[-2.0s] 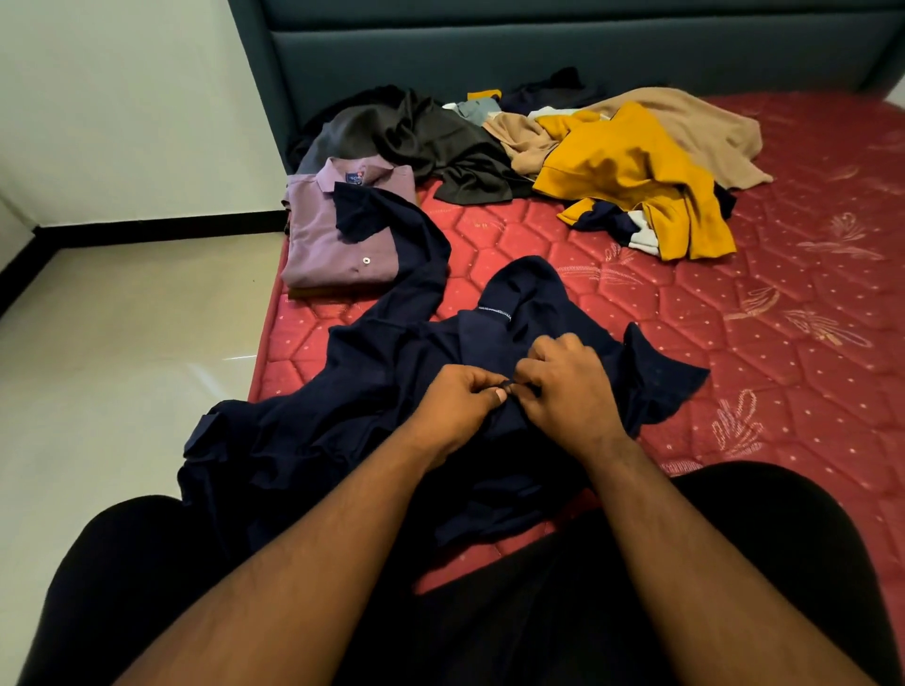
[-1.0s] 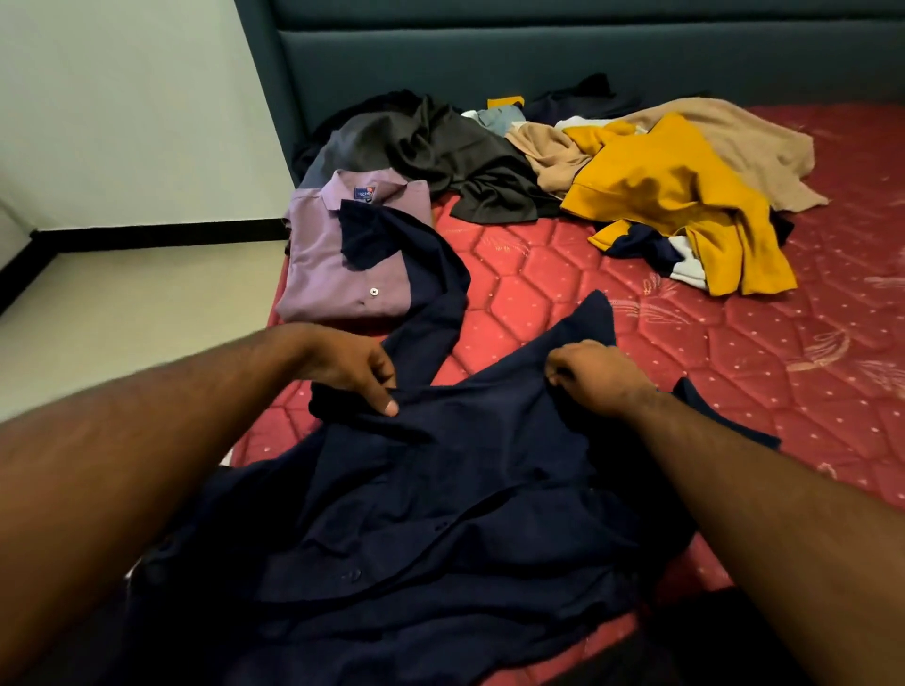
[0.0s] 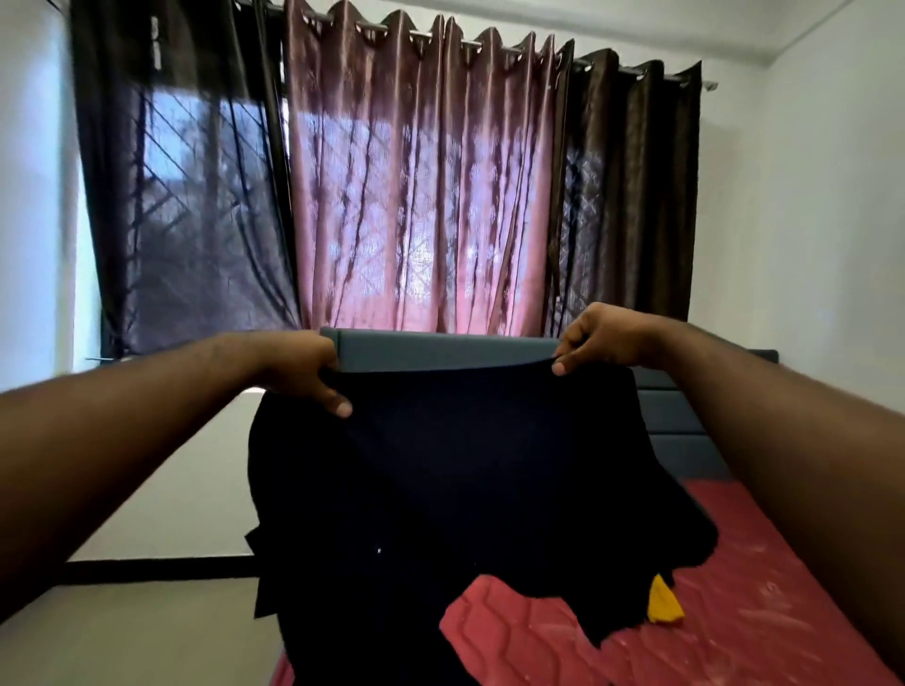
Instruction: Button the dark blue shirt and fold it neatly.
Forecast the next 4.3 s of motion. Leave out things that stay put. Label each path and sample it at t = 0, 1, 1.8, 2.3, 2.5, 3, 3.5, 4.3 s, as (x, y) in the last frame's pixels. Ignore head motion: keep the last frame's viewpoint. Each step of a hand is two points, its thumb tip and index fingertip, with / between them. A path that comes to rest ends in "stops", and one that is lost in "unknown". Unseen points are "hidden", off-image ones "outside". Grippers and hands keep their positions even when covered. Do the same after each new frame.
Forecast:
dark blue shirt: (445, 488) (444, 541) (480, 568) (498, 345) (516, 515) (469, 677) outside outside
left hand: (348, 407)/(318, 393) (331, 469)/(308, 448) (395, 445)/(402, 458) (382, 312)/(384, 309) (389, 519)/(391, 495) outside outside outside
right hand: (556, 372)/(561, 369) (638, 393)/(625, 394) (611, 425)/(611, 430) (690, 347)/(691, 352) (684, 563)/(682, 559) outside outside outside

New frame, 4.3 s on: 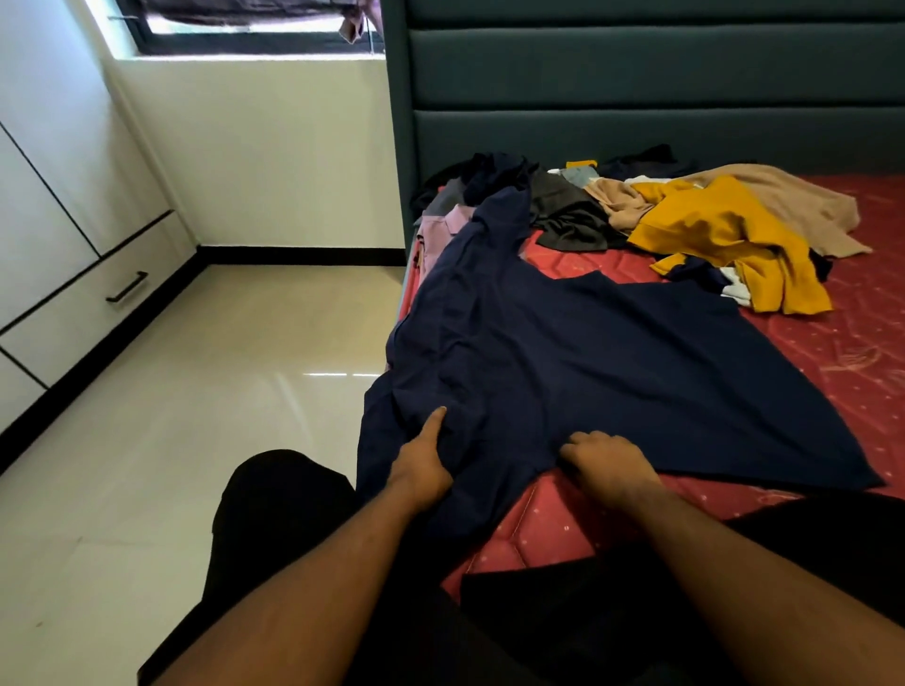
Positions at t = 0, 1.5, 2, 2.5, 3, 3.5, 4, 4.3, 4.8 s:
dark blue shirt: (580, 371) (584, 360) (596, 368) (594, 383) (597, 382) (594, 368) (604, 369) (610, 374) (634, 387)
left hand: (442, 480)/(441, 408) (672, 448)/(656, 396) (570, 471)/(549, 414) (563, 472)/(543, 426) (596, 403)/(575, 381) (605, 324)/(593, 308) (605, 323)/(596, 303) (604, 326)/(602, 301) (672, 348)/(660, 319)
right hand: (574, 463)/(565, 459) (825, 408)/(894, 396) (889, 482)/(889, 481) (842, 486)/(873, 455) (807, 415)/(812, 410) (729, 305)/(755, 315) (766, 295)/(796, 299) (753, 341)/(803, 335) (776, 314)/(773, 324)

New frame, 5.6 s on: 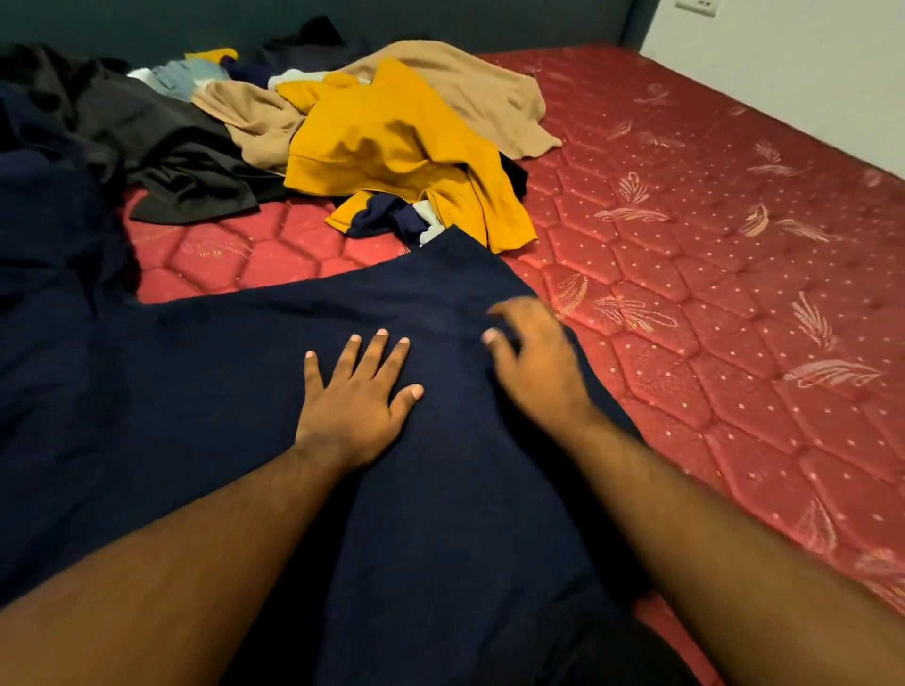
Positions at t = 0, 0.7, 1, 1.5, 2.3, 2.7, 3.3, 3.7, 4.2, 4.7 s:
dark blue shirt: (325, 431) (174, 539) (141, 575) (166, 594) (157, 506) (184, 444) (177, 484) (51, 589) (143, 501) (141, 499)
left hand: (416, 381)/(403, 333) outside/(41, 566) outside outside (28, 651)/(12, 675) (61, 538)/(63, 541) outside unknown
right hand: (490, 335)/(490, 315) (167, 646)/(231, 488) (328, 681)/(397, 488) outside/(409, 512) (600, 479)/(599, 450) (533, 400)/(526, 384) (330, 552)/(297, 503) (295, 641)/(241, 557) (283, 652)/(226, 562) (260, 656)/(216, 576)

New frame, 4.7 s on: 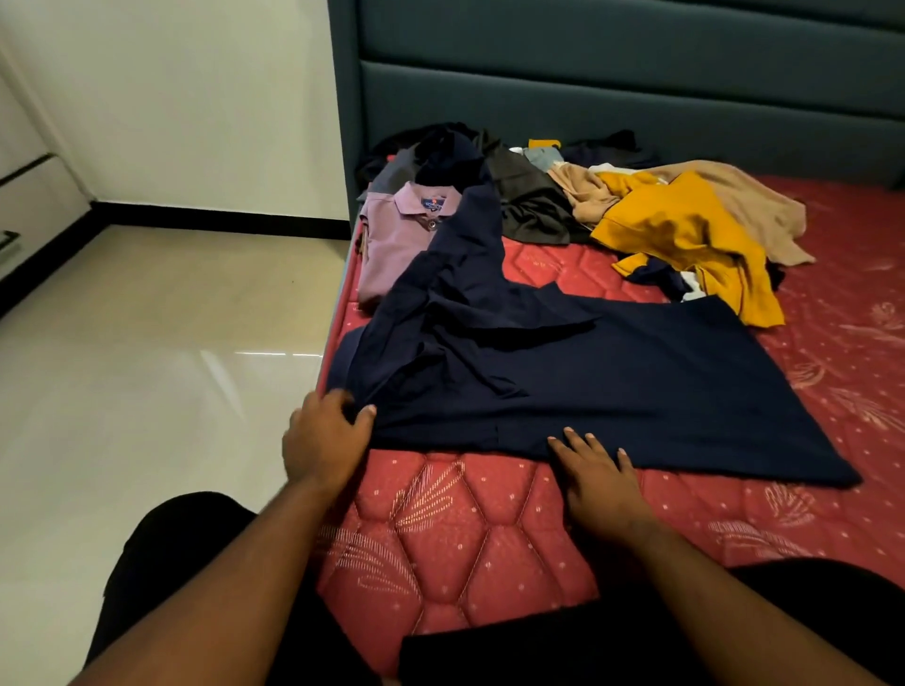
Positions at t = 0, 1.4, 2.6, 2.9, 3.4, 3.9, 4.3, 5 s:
left hand: (370, 408)/(353, 406) (367, 404)/(358, 409) (589, 430)/(591, 416) (600, 450)/(601, 412) (642, 463)/(633, 422) (595, 455)/(583, 404) (481, 449)/(485, 404) (425, 440)/(425, 391)
right hand: (571, 482)/(551, 432) (461, 442)/(471, 401) (609, 451)/(607, 406) (703, 437)/(711, 398) (708, 421)/(727, 380) (669, 429)/(679, 383) (612, 430)/(625, 380) (483, 455)/(488, 401)

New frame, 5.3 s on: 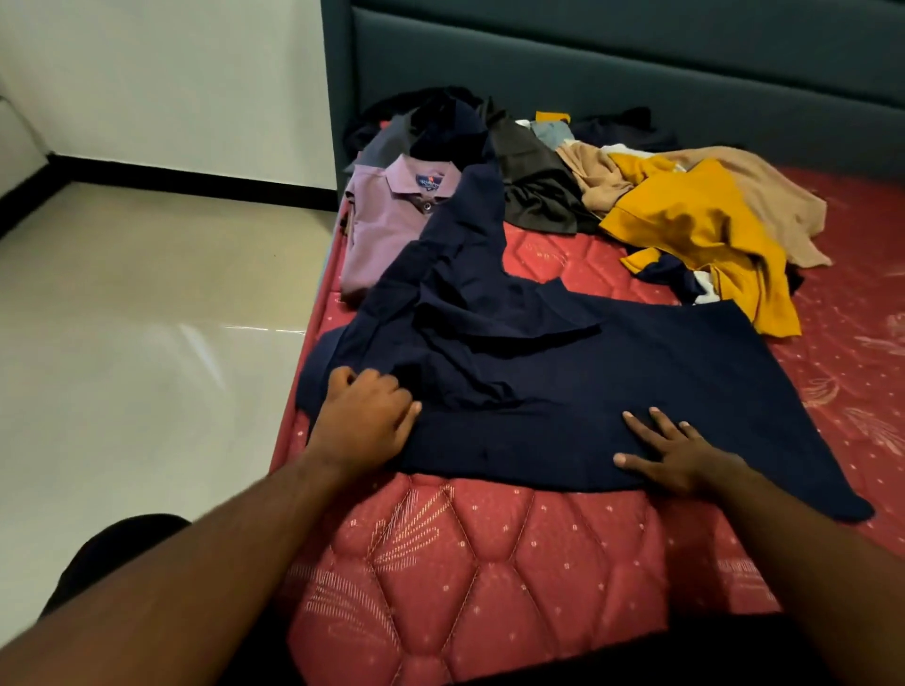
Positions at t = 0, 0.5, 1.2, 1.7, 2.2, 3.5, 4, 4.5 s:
left hand: (418, 405)/(396, 417) (409, 386)/(384, 356) (403, 394)/(392, 379) (421, 347)/(422, 351) (436, 382)/(443, 350) (528, 467)/(548, 442) (570, 476)/(566, 441) (567, 485)/(563, 461)
right hand: (612, 463)/(624, 421) (515, 329)/(504, 316) (641, 390)/(675, 406) (617, 405)/(617, 376) (725, 307)/(708, 286) (802, 477)/(830, 466) (834, 466)/(846, 470) (874, 493)/(872, 499)

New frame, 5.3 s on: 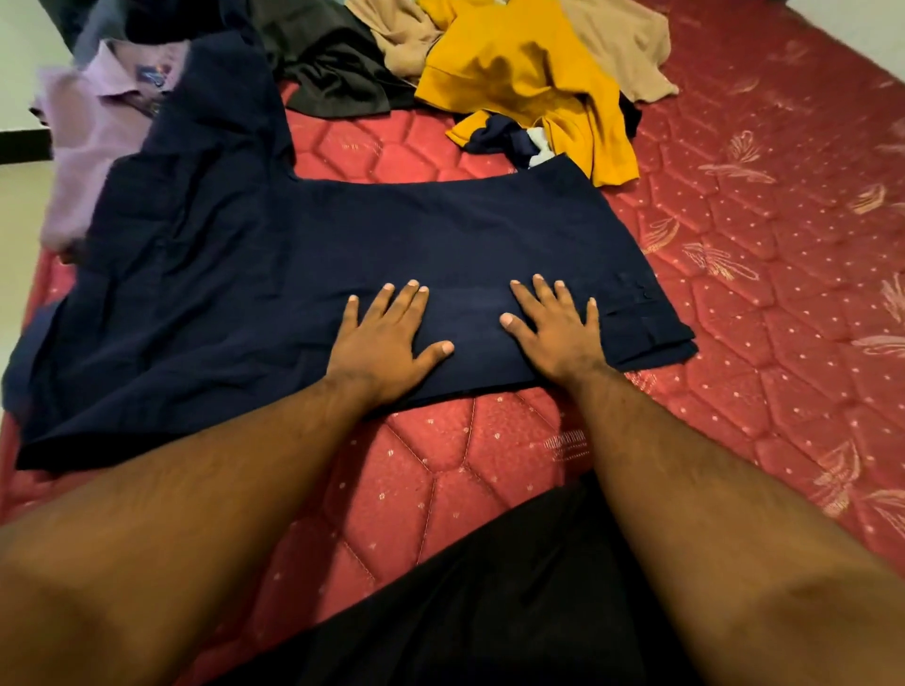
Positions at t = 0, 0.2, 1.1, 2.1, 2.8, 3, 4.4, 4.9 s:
dark blue shirt: (353, 276) (353, 275) (344, 302) (312, 314) (321, 309) (330, 306) (352, 297) (363, 326)
left hand: (448, 341)/(420, 286) (460, 332)/(417, 281) (197, 444)/(178, 360) (17, 438)/(4, 459) (203, 463)/(203, 428) (231, 442)/(228, 417) (187, 445)/(181, 379) (140, 497)/(153, 424)
right hand: (506, 316)/(517, 281) (510, 311)/(521, 278) (325, 392)/(334, 327) (260, 445)/(268, 357) (332, 418)/(331, 368) (348, 408)/(341, 366) (518, 383)/(528, 326) (540, 399)/(537, 382)

